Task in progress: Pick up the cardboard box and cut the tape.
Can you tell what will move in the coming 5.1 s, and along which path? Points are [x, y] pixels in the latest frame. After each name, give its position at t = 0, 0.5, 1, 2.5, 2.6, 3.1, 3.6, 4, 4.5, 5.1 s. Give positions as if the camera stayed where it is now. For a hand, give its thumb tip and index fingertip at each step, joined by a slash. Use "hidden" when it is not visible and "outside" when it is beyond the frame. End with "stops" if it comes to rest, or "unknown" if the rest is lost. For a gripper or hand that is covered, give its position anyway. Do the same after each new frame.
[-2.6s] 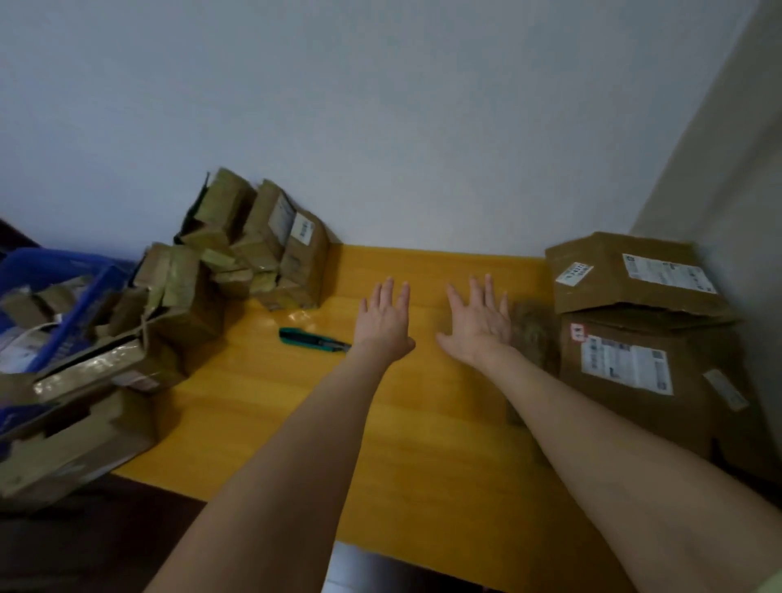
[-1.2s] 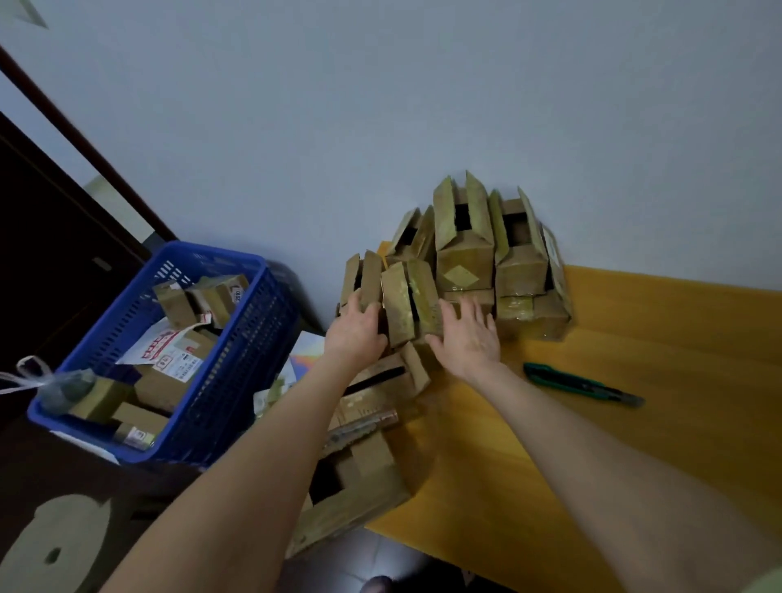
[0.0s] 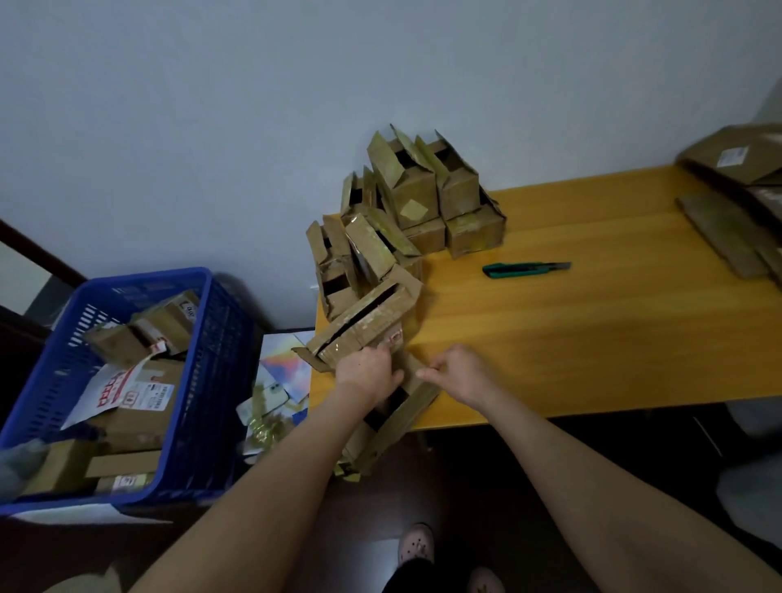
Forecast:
small cardboard box with white label: [391, 416] [467, 353] [506, 303] [503, 290] [505, 290] [514, 278] [502, 271] [486, 282] [472, 282] [471, 292]
green utility knife: [525, 269] [525, 269] [525, 269] [525, 269] [525, 269] [525, 269] [525, 269] [525, 269] [531, 268] [530, 287]
left hand: [398, 365]/[381, 351] [434, 301]/[429, 304] [464, 282]/[466, 260] [528, 288]/[479, 271] [533, 288]/[478, 272] [509, 257]/[490, 262] [496, 253]/[482, 260] [516, 279]/[467, 240] [500, 277]/[463, 232] [501, 300]/[466, 248]
right hand: [416, 370]/[430, 373] [511, 333]/[520, 332] [550, 290]/[548, 295] [528, 298]/[526, 300] [523, 299]/[528, 301] [520, 269]/[524, 275] [505, 256]/[513, 274] [528, 282]/[522, 278] [517, 269]/[523, 261] [543, 299]/[543, 287]

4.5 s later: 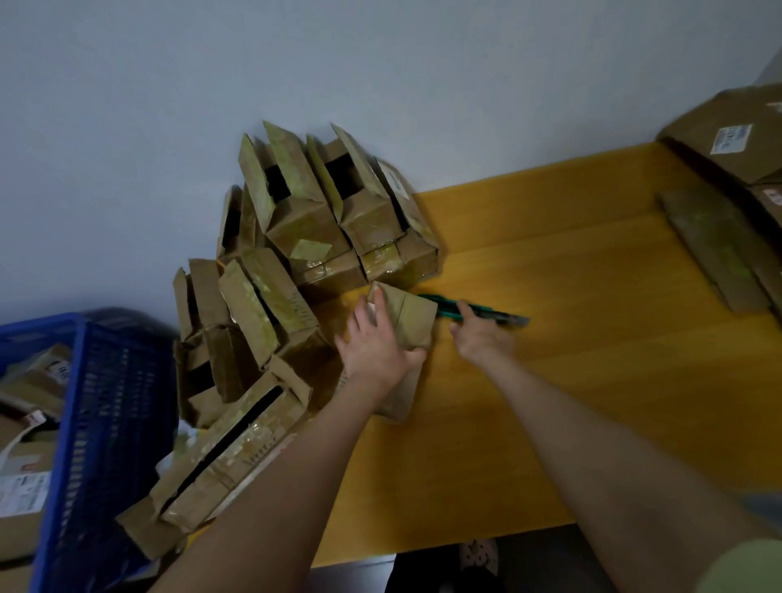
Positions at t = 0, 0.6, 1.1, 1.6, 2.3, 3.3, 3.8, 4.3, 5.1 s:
small cardboard box with white label: [393, 348] [392, 363] [400, 376] [394, 381] [396, 381] [395, 379] [395, 378] [399, 379] [419, 387]
green utility knife: [474, 312] [472, 340] [491, 365] [495, 401] [500, 403] [497, 414] [497, 432] [522, 436] [474, 360]
left hand: [427, 345]/[374, 282] [428, 380]/[380, 306] [423, 417]/[414, 325] [421, 422]/[408, 331] [420, 423]/[410, 333] [421, 422]/[410, 333] [422, 422]/[410, 333] [441, 413]/[407, 331] [404, 362]/[381, 354]
right hand: [455, 318]/[464, 299] [488, 360]/[488, 340] [483, 365]/[492, 359] [486, 391]/[488, 380] [493, 403]/[497, 367] [492, 414]/[494, 376] [493, 434]/[495, 399] [504, 420]/[505, 429] [468, 343]/[468, 346]

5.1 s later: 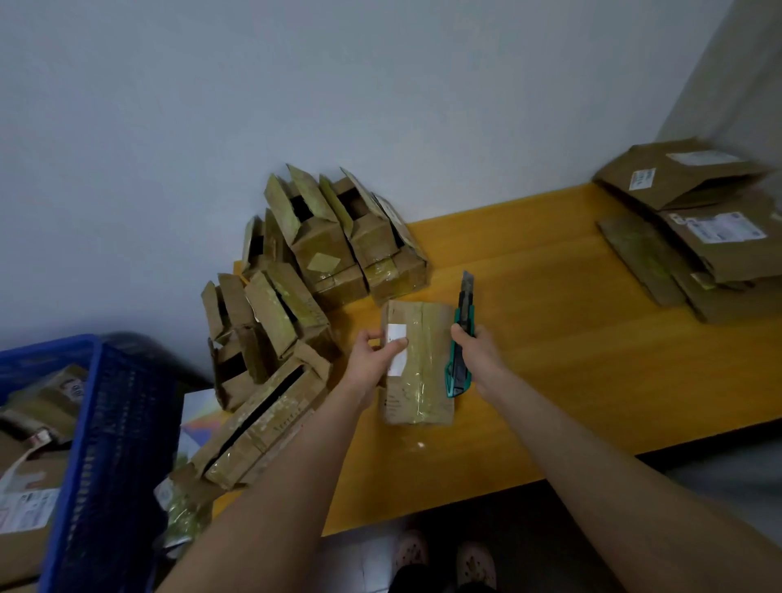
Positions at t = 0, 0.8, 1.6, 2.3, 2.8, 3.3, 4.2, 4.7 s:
small cardboard box with white label: [418, 362] [414, 363] [419, 337] [423, 322] [418, 345] [414, 342] [402, 335] [404, 337]
green utility knife: [461, 336] [460, 369] [450, 380] [491, 349] [482, 336] [478, 338] [492, 370] [491, 377]
left hand: [405, 341]/[386, 339] [411, 344]/[376, 330] [423, 322]/[379, 298] [414, 312]/[388, 314] [429, 349]/[422, 344] [425, 376]/[436, 301] [433, 366]/[417, 293] [438, 368]/[417, 298]
right hand: [455, 323]/[455, 328] [452, 354]/[449, 336] [440, 372]/[442, 343] [487, 345]/[484, 351] [481, 334]/[480, 342] [478, 335]/[474, 341] [483, 363]/[486, 326] [486, 369]/[488, 334]

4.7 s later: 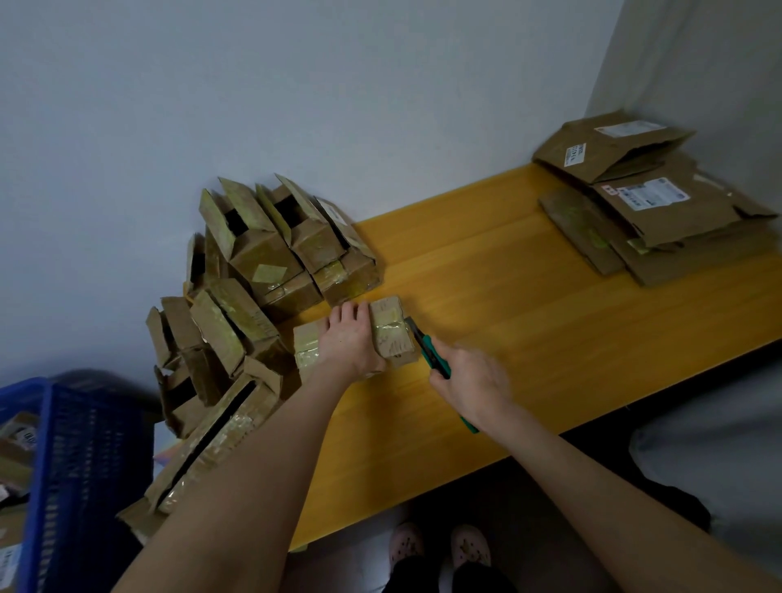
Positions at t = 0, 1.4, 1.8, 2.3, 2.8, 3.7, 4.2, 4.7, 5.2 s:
small cardboard box with white label: [354, 339] [367, 379] [371, 378] [360, 377] [372, 364] [360, 334] [358, 305] [386, 302] [370, 281]
green utility knife: [439, 367] [409, 403] stops
left hand: [391, 365]/[363, 298] [371, 358]/[331, 333] [370, 368]/[332, 335] [334, 354]/[333, 354] [339, 338]/[344, 341] [345, 284]/[346, 298] [347, 309]/[278, 293] [279, 277]/[318, 302] [314, 299]/[311, 243]
right hand: [432, 361]/[433, 325] [373, 377]/[386, 365] [382, 376]/[387, 377] [389, 375]/[395, 375] [376, 360]/[404, 365] [391, 305]/[406, 260] [419, 273]/[420, 295] [439, 282]/[441, 283] [421, 273]/[411, 279]

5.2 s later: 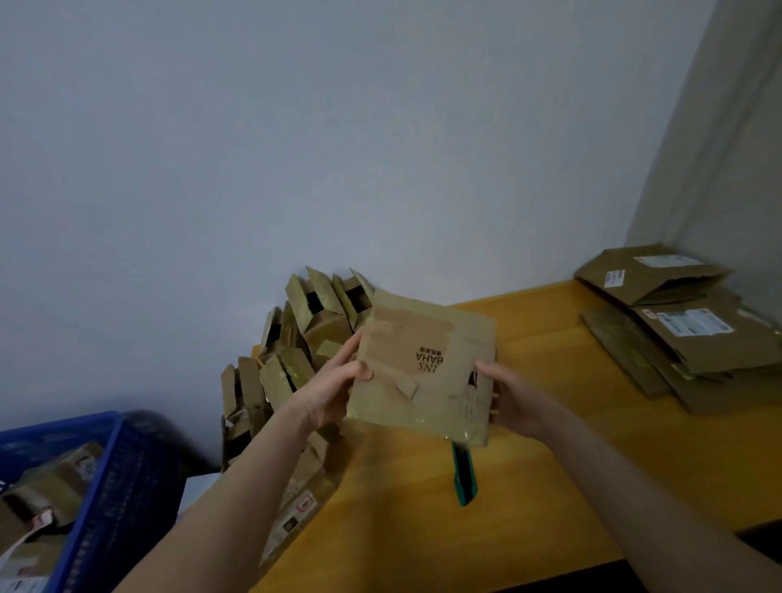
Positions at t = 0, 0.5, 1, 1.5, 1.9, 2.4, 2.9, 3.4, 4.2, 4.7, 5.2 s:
small cardboard box with white label: [423, 368] [406, 384] [423, 385] [409, 388] [417, 383] [401, 393] [422, 400] [428, 459] [408, 433] [415, 459] [417, 459]
green utility knife: [463, 468] [463, 468] [463, 468] [463, 468] [463, 468] [463, 468] [463, 468] [464, 464] [464, 460] [489, 408] [491, 429]
left hand: [378, 376]/[378, 330] [358, 362]/[362, 364] [383, 393]/[373, 346] [390, 384]/[354, 356] [354, 348]/[363, 349] [336, 342]/[351, 333] [356, 349]/[357, 367] [444, 481]/[417, 414] [437, 451]/[435, 413] [459, 476]/[438, 441] [414, 451]/[400, 423]
right hand: [467, 368]/[456, 371] [447, 390]/[451, 345] [441, 388]/[464, 360] [419, 392]/[467, 360] [456, 390]/[465, 391] [460, 394]/[456, 416] [469, 414]/[486, 407] [464, 435]/[475, 411] [457, 473]/[477, 454] [472, 424]/[474, 415] [411, 443]/[415, 417]

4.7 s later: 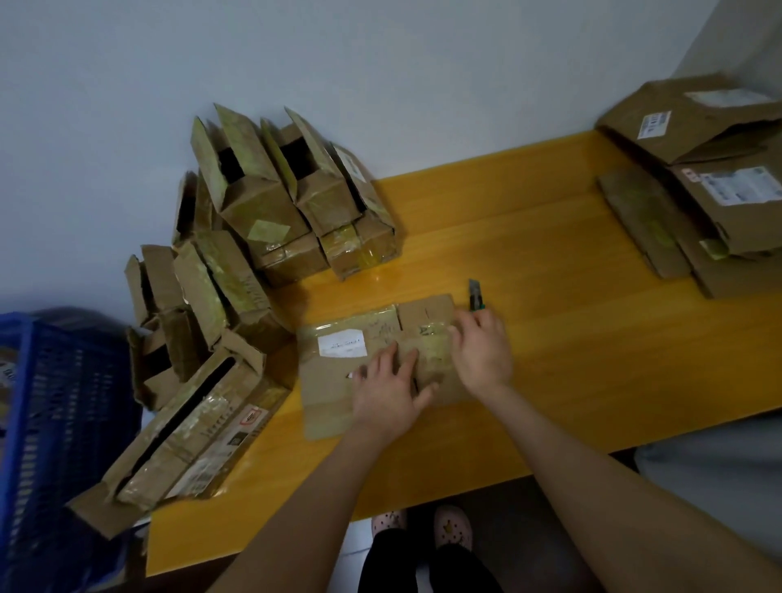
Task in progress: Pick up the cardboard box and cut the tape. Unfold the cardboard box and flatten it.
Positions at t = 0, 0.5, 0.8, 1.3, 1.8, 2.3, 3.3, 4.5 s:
small cardboard box with white label: [385, 364] [387, 361] [389, 364] [387, 366] [389, 370] [388, 368] [442, 326] outside
green utility knife: [478, 306] [483, 328] stops
left hand: [436, 382]/[412, 341] [383, 354]/[367, 320] [384, 359]/[369, 329] [376, 360]/[365, 327] [373, 362]/[359, 327] [370, 360]/[360, 327] [372, 321]/[337, 320] [737, 167]/[710, 168]
right hand: [454, 323]/[457, 310] [380, 344]/[385, 313] [382, 351]/[390, 326] [382, 350]/[388, 324] [376, 355]/[379, 325] [377, 350]/[379, 327] [505, 327]/[541, 294] outside

